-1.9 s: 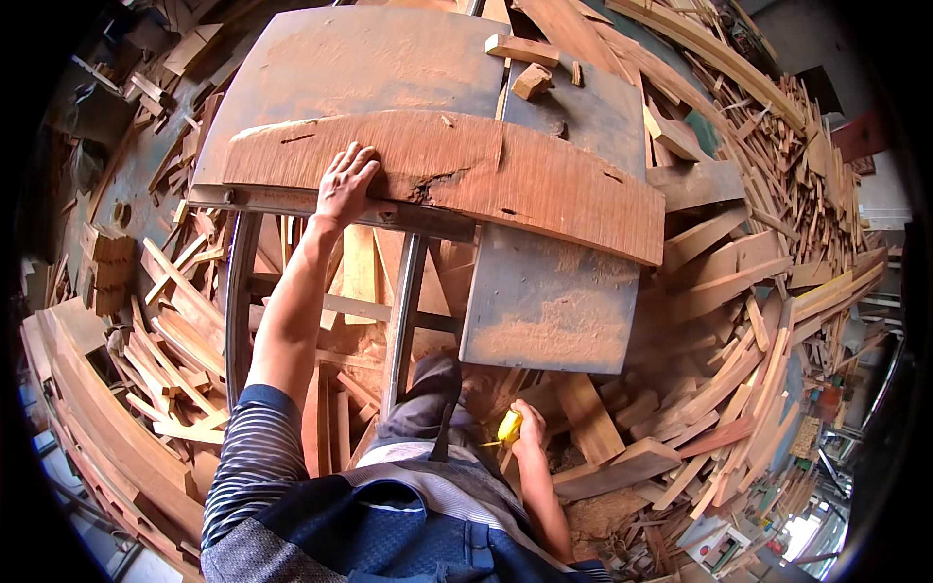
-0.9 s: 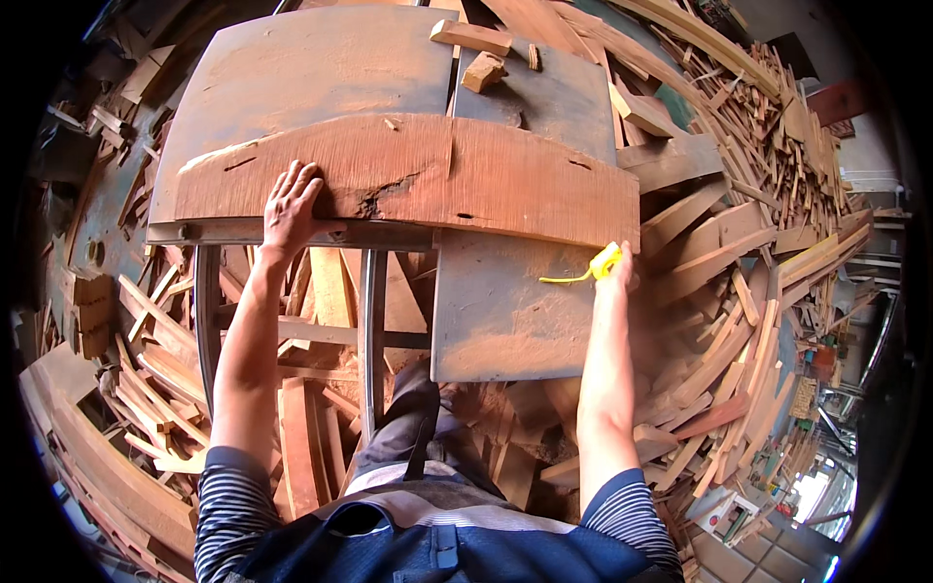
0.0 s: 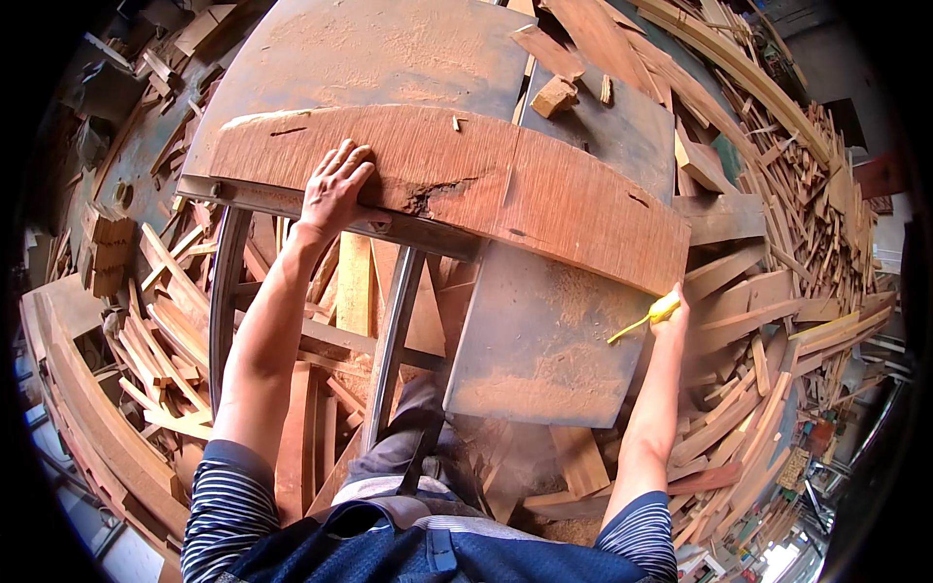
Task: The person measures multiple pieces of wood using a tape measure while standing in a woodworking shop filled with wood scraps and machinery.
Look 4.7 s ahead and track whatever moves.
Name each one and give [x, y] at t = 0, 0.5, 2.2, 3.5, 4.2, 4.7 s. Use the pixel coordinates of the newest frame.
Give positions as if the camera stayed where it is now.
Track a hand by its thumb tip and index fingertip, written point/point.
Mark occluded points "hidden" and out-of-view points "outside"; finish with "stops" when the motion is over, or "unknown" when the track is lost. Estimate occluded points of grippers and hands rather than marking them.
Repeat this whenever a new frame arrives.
wooden board with dark knot: [423, 163] [382, 152] [387, 173] [400, 182] stops
rectangular wooden offcut: hidden [592, 202] [651, 298] [646, 383] [657, 369] [611, 348]
yellow tape measure: [663, 308] [657, 305] [645, 462] hidden [655, 544] [597, 511]
sliding metal saw table: [372, 76] [370, 67] [428, 68] [433, 79] stops
left hand: [381, 213]/[370, 167] [381, 207]/[371, 159] [414, 254]/[399, 195] [674, 399]/[661, 392] [644, 379]/[640, 380] [595, 379]/[590, 384]
right hand: [678, 280]/[672, 286] [675, 280]/[665, 286] [666, 419]/[652, 412] [686, 479]/[701, 459] [692, 496]/[672, 490] [630, 468]/[613, 463]

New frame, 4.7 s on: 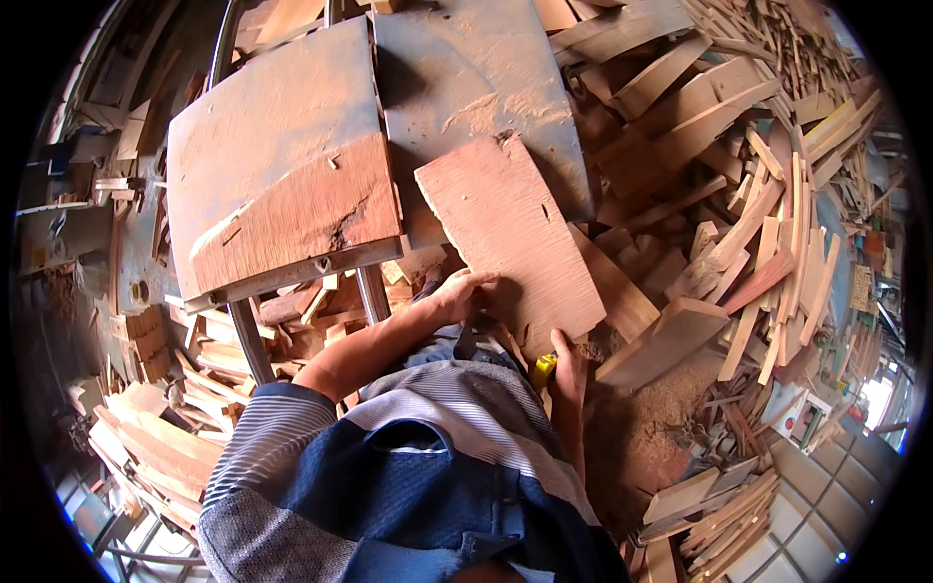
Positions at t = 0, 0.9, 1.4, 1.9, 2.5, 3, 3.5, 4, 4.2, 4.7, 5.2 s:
rectangular wooden offcut: [510, 240] [475, 223] [524, 301] [530, 376] [530, 368] [509, 356] [524, 349] [542, 315] [530, 321] [517, 322] [517, 324]
yellow tape measure: [544, 369] [526, 360] [517, 430] [520, 424] [524, 407] [501, 398] [523, 397] [542, 378] [535, 382] [521, 387] [516, 389]
left hand: [494, 274]/[499, 275] [474, 248]/[491, 247] [540, 319]/[539, 322] [508, 327]/[498, 322] [424, 291]/[419, 294] [420, 284]/[413, 281] [402, 292]/[394, 287] [409, 302]/[400, 303] [404, 307]/[403, 306] [388, 309]/[383, 304] [407, 305]/[396, 305]
right hand: [558, 331]/[554, 326] [537, 329]/[527, 316] [545, 407]/[534, 394] [540, 409]/[535, 411] [539, 391]/[534, 397] [517, 382]/[512, 389] [535, 373]/[534, 385] [550, 352]/[550, 360] [540, 354]/[542, 363] [522, 357]/[531, 367] [516, 364]/[528, 369]

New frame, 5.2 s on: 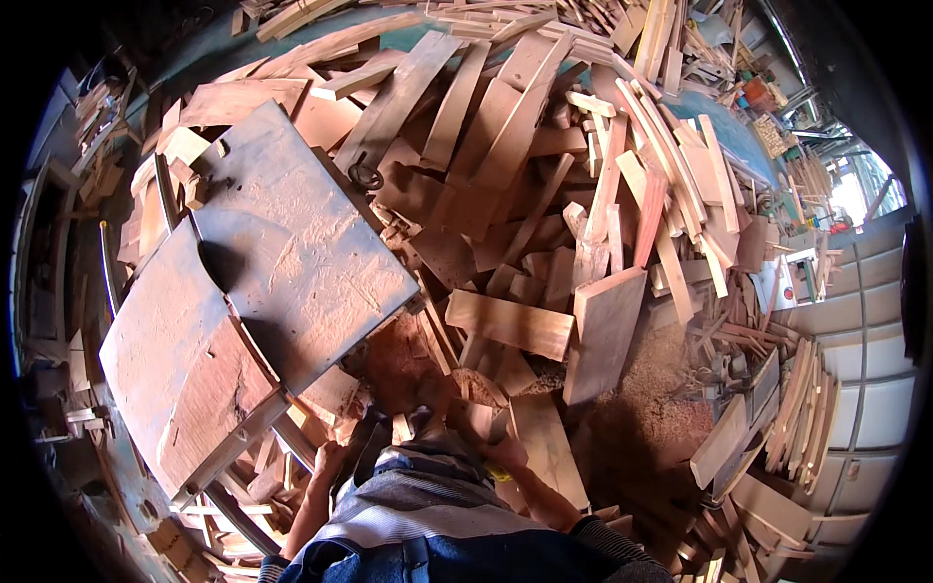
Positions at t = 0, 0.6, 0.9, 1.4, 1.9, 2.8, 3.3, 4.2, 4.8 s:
wooden board with dark knot: [216, 396] [216, 396] [216, 396] [216, 396] [216, 396] [216, 396] [216, 396] [215, 419] [269, 372]
rectangular wooden offcut: [469, 412] [520, 328] [520, 344] [482, 441] [485, 418] [482, 305] [482, 305] hidden hidden
yellow tape measure: [496, 472] [541, 375] [539, 399] [507, 484] [505, 460] [556, 385] [485, 396] [304, 404] [401, 324]
left hand: [348, 449]/[341, 454] [344, 457]/[342, 462] [344, 456]/[340, 463] [338, 450]/[336, 457] [337, 446]/[336, 450] [315, 472]/[315, 469] [210, 469]/[203, 465] [176, 470]/[181, 477] [221, 441]/[219, 442]
right hand: [478, 449]/[496, 447] [525, 348]/[534, 348] [526, 372]/[536, 367] [489, 465]/[511, 469] [490, 435]/[504, 442] [544, 354]/[552, 360] [460, 416]/[472, 417] [274, 384]/[292, 379] [373, 303]/[376, 303]

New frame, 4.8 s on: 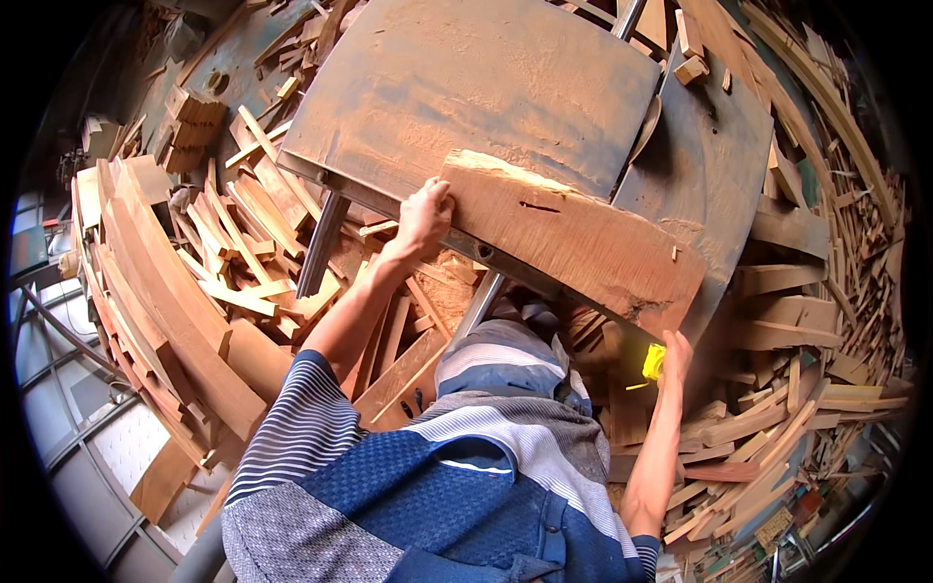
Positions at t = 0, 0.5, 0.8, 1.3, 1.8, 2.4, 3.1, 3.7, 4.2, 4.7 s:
yellow tape measure: [655, 361] [657, 359] [646, 362] [603, 372] [583, 379] [579, 360] [658, 336] [645, 337] [611, 386] [640, 358]
left hand: [449, 199]/[444, 194] [538, 272]/[540, 231] [523, 275]/[541, 230] [570, 330]/[572, 305] [580, 377]/[587, 357] [554, 338]/[561, 320] [416, 177]/[406, 162] [409, 175]/[399, 158] [494, 259]/[524, 202] [481, 257]/[528, 208]
right hand: [666, 331]/[662, 328] [669, 327]/[665, 328] [659, 333]/[656, 333] [627, 332]/[625, 320] [603, 359]/[582, 344] [562, 369]/[580, 338] [648, 342]/[657, 319] [638, 342]/[646, 319] [607, 386]/[625, 355] [651, 331]/[653, 325]

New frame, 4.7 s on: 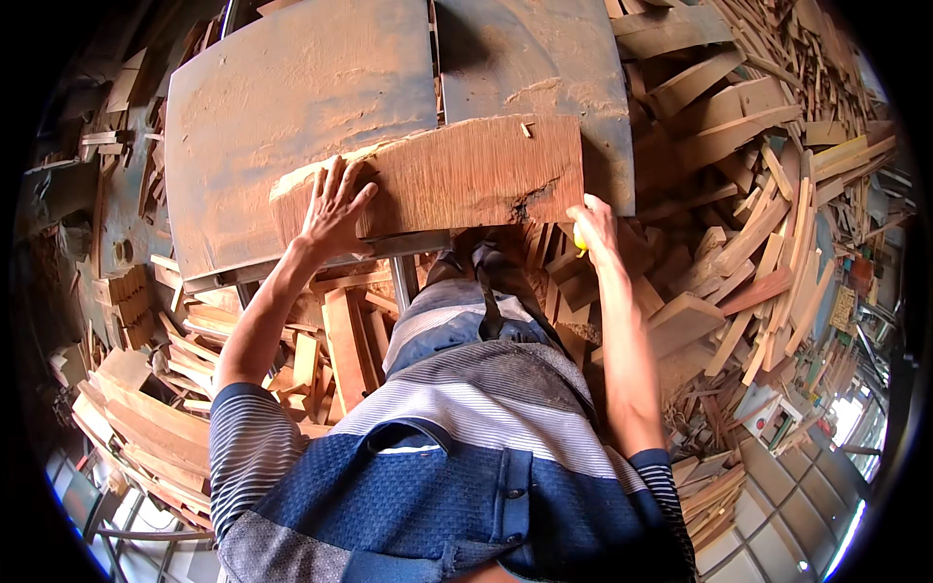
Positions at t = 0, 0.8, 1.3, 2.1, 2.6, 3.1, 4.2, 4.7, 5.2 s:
wooden board with dark knot: [433, 178] [403, 189] [402, 196] [404, 191] [404, 190] [405, 189] [398, 150] stops
yellow tape measure: [580, 238] [559, 239] [577, 265] [568, 271] hidden hidden hidden [501, 250] [512, 217]
sliding metal saw table: [303, 109] [303, 109] [303, 109] [303, 109] [303, 109] [300, 125] [293, 92] [287, 84] [287, 84]
left hand: [366, 251]/[373, 183] [363, 256]/[347, 196] [406, 264]/[394, 216] [396, 236]/[388, 182] [384, 248]/[383, 183] [381, 242]/[381, 183] [372, 202]/[374, 141] [496, 237]/[499, 238] [351, 180]/[351, 179]
right hand: [572, 207]/[574, 199] [549, 209]/[557, 192] [570, 239]/[563, 224] [553, 239]/[561, 222] [533, 237]/[544, 185] [538, 224]/[541, 175] [531, 185]/[535, 136] [464, 262]/[477, 182] [502, 240]/[493, 200]

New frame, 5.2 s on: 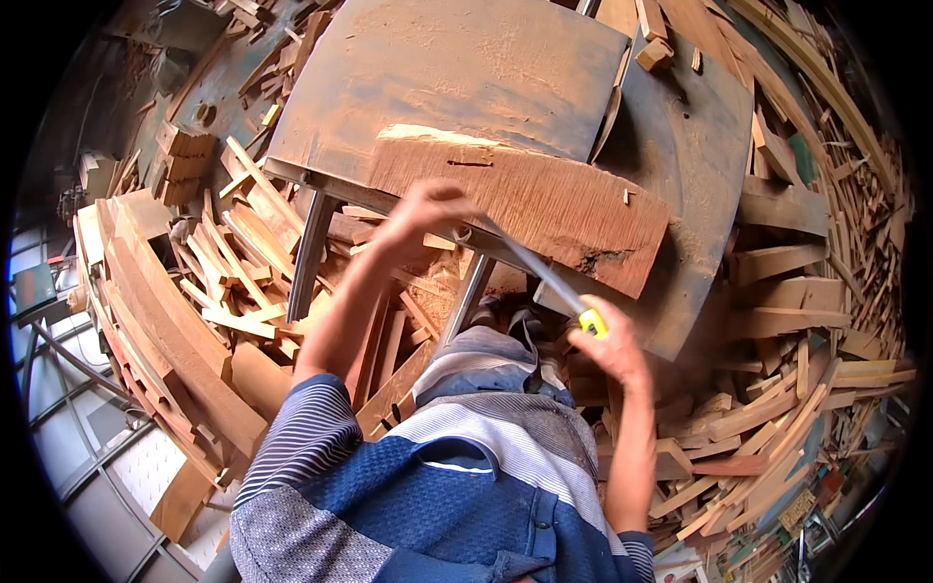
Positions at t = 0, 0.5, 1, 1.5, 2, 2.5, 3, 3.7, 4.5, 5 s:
yellow tape measure: [593, 324] [670, 250] [665, 247] [640, 237] [623, 234] [622, 234] [648, 232] [619, 279] [668, 322] [656, 314]
left hand: [479, 212]/[476, 208] [373, 131]/[364, 134] [374, 132]/[363, 133] [364, 133]/[349, 133] [353, 131]/[340, 132] [355, 129]/[342, 130] [356, 129]/[341, 131] [346, 133]/[339, 131] [477, 237]/[480, 185] [481, 231]/[477, 188]
right hand: [575, 337]/[584, 298] [661, 257]/[666, 231] [658, 256]/[664, 230] [633, 245]/[643, 229] [620, 243]/[627, 226] [619, 243]/[627, 226] [649, 243]/[650, 219] [619, 286]/[618, 261] [654, 312]/[679, 305] [611, 262]/[625, 260]

